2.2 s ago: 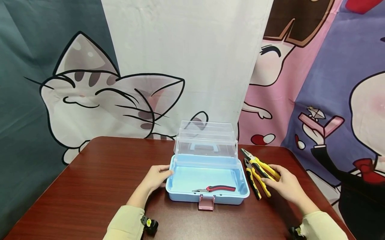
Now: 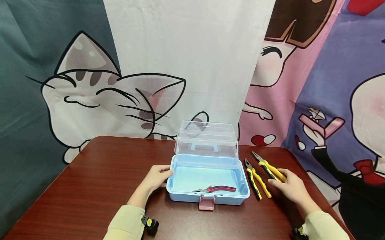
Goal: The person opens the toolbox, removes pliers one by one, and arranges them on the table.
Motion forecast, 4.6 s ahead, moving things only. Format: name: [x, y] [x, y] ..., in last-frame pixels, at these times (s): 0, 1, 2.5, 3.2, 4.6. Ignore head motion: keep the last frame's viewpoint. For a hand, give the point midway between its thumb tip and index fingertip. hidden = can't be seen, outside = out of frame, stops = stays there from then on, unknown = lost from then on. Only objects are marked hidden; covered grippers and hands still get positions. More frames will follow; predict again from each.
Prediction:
yellow and black pliers: [267, 167] [267, 169] [266, 170] [265, 170] [263, 174]

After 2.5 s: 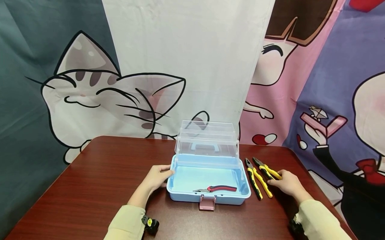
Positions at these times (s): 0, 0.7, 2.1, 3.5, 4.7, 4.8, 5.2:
right hand: [274, 180] [272, 182] [273, 181] [263, 172] [246, 175] [245, 175] [238, 174]

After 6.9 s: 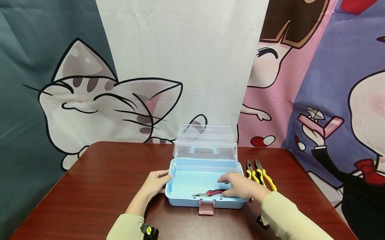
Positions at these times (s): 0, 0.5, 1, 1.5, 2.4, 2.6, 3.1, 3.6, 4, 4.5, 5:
red and black pliers: [214, 193] [213, 192] [213, 192] [210, 189] [209, 187] [209, 187] [211, 182] [215, 180] [220, 179] [226, 178] [230, 177]
right hand: [219, 191] [218, 194] [217, 196] [214, 191] [216, 189] [215, 188] [218, 185] [221, 184] [227, 183] [232, 182] [238, 182]

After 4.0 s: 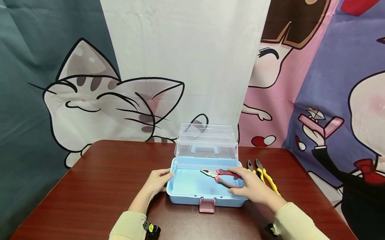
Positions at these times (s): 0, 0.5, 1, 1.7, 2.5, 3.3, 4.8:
red and black pliers: [221, 177] [226, 176] [231, 175] [240, 174] [248, 172] [257, 170] [270, 165]
right hand: [227, 181] [233, 181] [238, 180] [246, 180] [255, 179] [263, 178] [275, 173]

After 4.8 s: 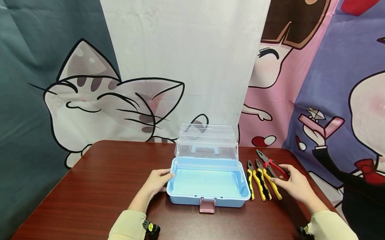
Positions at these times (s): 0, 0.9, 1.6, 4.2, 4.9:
red and black pliers: [271, 165] [273, 166] [275, 168] [276, 175] [276, 174]
right hand: [275, 173] [278, 175] [281, 176] stops

